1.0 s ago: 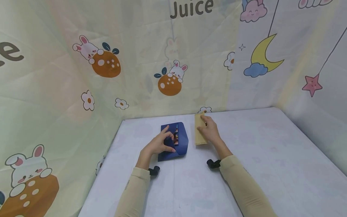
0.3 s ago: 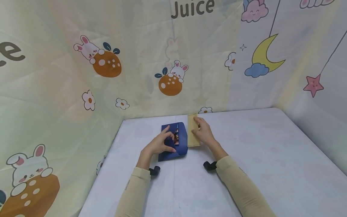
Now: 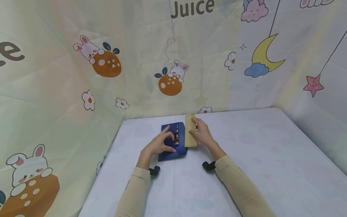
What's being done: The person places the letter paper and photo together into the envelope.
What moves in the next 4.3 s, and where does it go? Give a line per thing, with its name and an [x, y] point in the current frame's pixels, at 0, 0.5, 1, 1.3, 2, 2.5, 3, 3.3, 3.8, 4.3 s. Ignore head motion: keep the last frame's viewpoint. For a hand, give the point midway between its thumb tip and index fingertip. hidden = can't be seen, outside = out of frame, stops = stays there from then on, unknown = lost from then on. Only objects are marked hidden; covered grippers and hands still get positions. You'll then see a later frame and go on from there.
folded tan letter paper: [190, 131] [186, 133] [182, 134] [181, 135] [181, 137] [181, 138] [180, 139] [179, 139] stops
right hand: [192, 125] [188, 126] [184, 128] [182, 129] [183, 131] [183, 132] [183, 133] [182, 133] [181, 133] [178, 136]

